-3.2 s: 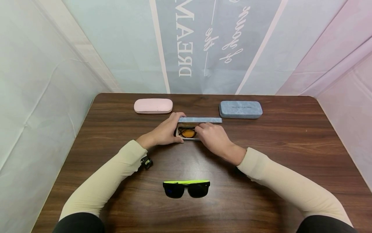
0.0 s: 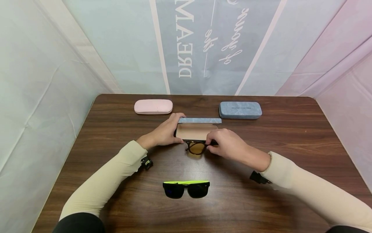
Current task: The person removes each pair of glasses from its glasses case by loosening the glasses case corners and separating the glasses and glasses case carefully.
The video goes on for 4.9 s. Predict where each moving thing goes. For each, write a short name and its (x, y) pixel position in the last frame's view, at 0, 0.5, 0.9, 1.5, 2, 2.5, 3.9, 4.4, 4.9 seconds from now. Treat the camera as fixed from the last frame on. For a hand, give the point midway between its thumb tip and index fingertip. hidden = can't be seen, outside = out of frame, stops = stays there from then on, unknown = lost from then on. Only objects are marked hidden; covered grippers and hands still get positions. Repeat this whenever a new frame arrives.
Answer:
tortoiseshell sunglasses with amber lenses: (206, 147) (213, 150) (224, 152) (231, 162) (234, 170) (238, 177) (240, 185) stops
right hand: (212, 148) (220, 151) (230, 153) (237, 163) (240, 170) (243, 177) (246, 186) stops

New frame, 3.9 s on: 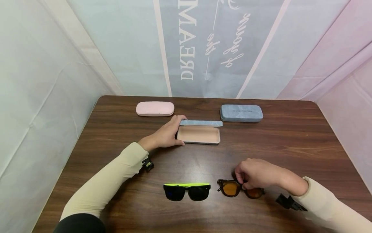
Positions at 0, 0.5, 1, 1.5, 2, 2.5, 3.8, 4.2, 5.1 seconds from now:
right hand: (247, 189) (248, 190) (248, 190) (241, 181) (236, 166) (231, 165) (227, 152) (224, 147) (220, 140)

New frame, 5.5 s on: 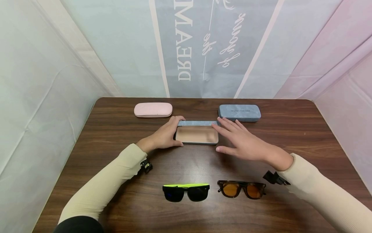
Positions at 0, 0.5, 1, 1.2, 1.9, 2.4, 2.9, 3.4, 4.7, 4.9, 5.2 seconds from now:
right hand: (217, 137) (216, 129) (214, 123) (214, 122) (213, 120) (212, 122) (211, 123) (211, 124) (215, 131) stops

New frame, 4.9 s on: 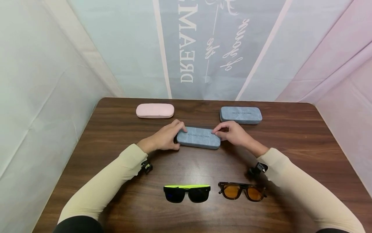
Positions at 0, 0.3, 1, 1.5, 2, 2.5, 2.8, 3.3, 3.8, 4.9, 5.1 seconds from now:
blue glasses case: (198, 138) (198, 138) (199, 138) (198, 137) (199, 137) (199, 137) (199, 137) (204, 135) (213, 135) (233, 136) (235, 136)
left hand: (185, 139) (185, 139) (185, 139) (188, 140) (189, 137) (190, 137) (190, 137) (194, 135) (203, 135) (224, 137) (226, 136)
right hand: (217, 134) (217, 134) (212, 141) (212, 138) (212, 137) (212, 137) (213, 136) (218, 134) (227, 133) (247, 136) (249, 135)

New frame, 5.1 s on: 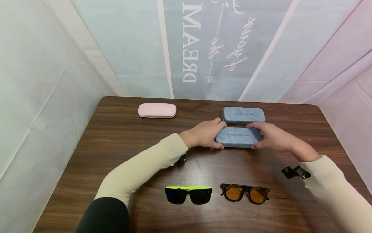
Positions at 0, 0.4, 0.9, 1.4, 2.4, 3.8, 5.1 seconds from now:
blue glasses case: (238, 137) (243, 138) (246, 138) (248, 136) (249, 135) (249, 135) (246, 137)
left hand: (229, 137) (233, 139) (238, 139) (239, 137) (240, 136) (248, 133) (247, 126)
right hand: (252, 137) (256, 137) (260, 138) (261, 136) (262, 135) (262, 130) (256, 125)

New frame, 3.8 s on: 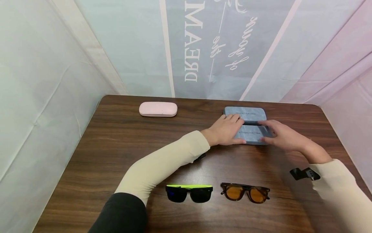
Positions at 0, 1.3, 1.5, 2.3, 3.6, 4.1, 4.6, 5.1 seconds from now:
left hand: (249, 133) (248, 126) (247, 125) (232, 115) unknown
right hand: (263, 130) (258, 124) (256, 124) (249, 119) unknown

